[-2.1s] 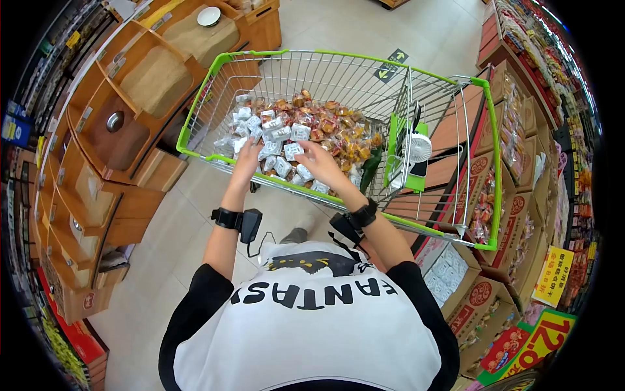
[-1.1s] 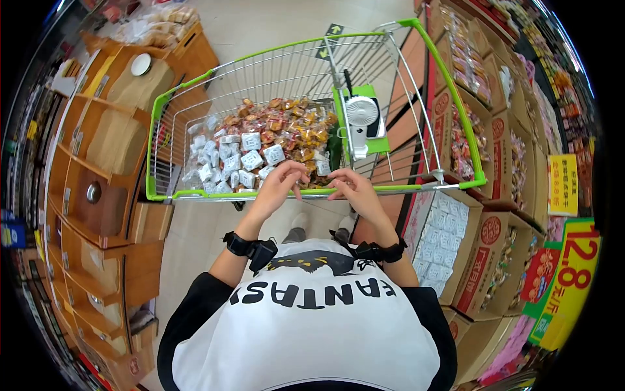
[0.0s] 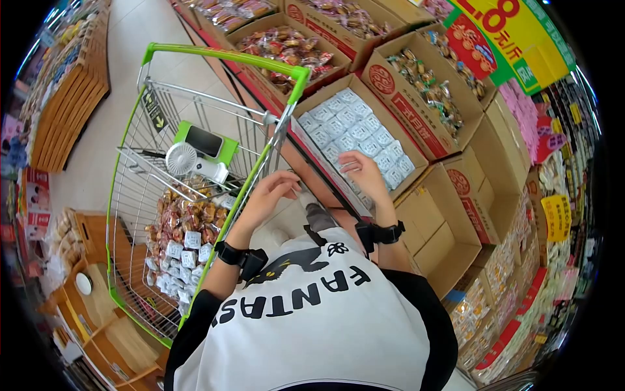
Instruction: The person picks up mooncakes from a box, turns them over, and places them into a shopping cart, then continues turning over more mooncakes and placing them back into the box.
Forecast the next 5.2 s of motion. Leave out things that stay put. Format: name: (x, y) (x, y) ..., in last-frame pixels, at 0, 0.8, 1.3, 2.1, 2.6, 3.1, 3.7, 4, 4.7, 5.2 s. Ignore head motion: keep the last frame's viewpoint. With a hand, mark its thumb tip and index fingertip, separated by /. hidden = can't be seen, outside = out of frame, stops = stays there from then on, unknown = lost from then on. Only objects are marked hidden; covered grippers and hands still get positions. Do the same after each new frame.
stack of white-wrapped mooncakes: hidden (395, 173) (394, 175) (395, 176) (383, 164) (384, 164) (384, 160) (387, 162) (355, 137) (306, 150)
left hand: (289, 181)/(298, 178) (324, 169)/(331, 171) (329, 170)/(335, 171) (322, 169)/(327, 171) (319, 168)/(326, 171) (316, 167)/(323, 171) (313, 168)/(321, 170) (315, 169)/(322, 172) (317, 149)/(324, 139) (297, 164)/(295, 134)
right hand: (352, 171)/(342, 155) (392, 167)/(384, 170) (398, 174)/(388, 175) (398, 170)/(388, 173) (386, 157)/(375, 164) (388, 158)/(375, 162) (394, 155)/(378, 162) (398, 158)/(381, 162) (370, 144)/(361, 131) (312, 169)/(307, 139)

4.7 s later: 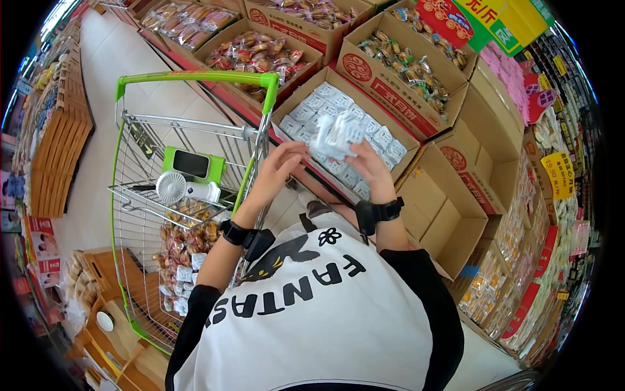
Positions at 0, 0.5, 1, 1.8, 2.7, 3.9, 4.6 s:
stack of white-wrapped mooncakes: (337, 135) (287, 160) (209, 201) (180, 297) (181, 313) hidden hidden
left hand: (298, 156)/(304, 144) (280, 176)/(273, 146) (211, 219)/(191, 194) (188, 307)/(172, 304) (185, 325)/(183, 320) (206, 263)/(207, 256) (255, 205)/(260, 194)
right hand: (353, 140)/(342, 127) (297, 179)/(286, 148) (227, 217)/(205, 185) (181, 293)/(172, 280) (187, 302)/(178, 299) (214, 254)/(209, 253) (277, 189)/(270, 186)

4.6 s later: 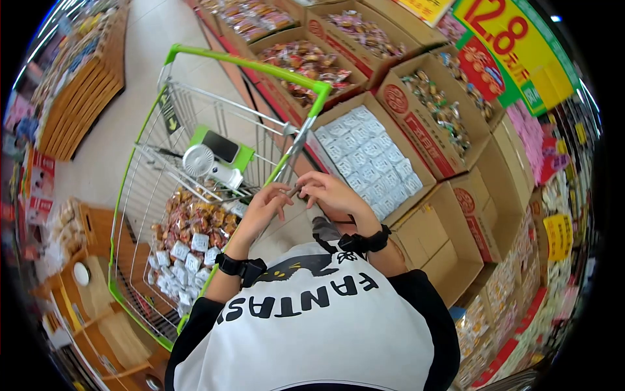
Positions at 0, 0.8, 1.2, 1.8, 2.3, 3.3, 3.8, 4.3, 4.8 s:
stack of white-wrapped mooncakes: hidden (406, 168) (406, 168) (404, 168) (403, 168) (404, 168) (405, 168) (414, 179) (414, 182)
left hand: (283, 195)/(289, 187) (339, 182)/(344, 180) (324, 178)/(332, 175) (321, 176)/(326, 177) (322, 177)/(327, 179) (318, 178)/(324, 179) (318, 183)/(324, 181) stops
right hand: (306, 187)/(299, 183) (397, 169)/(393, 168) (402, 171)/(395, 171) (408, 171)/(397, 169) (410, 171)/(399, 170) (409, 170)/(400, 174) (411, 167)/(402, 171) (418, 181)/(410, 183) (417, 186)/(409, 183)

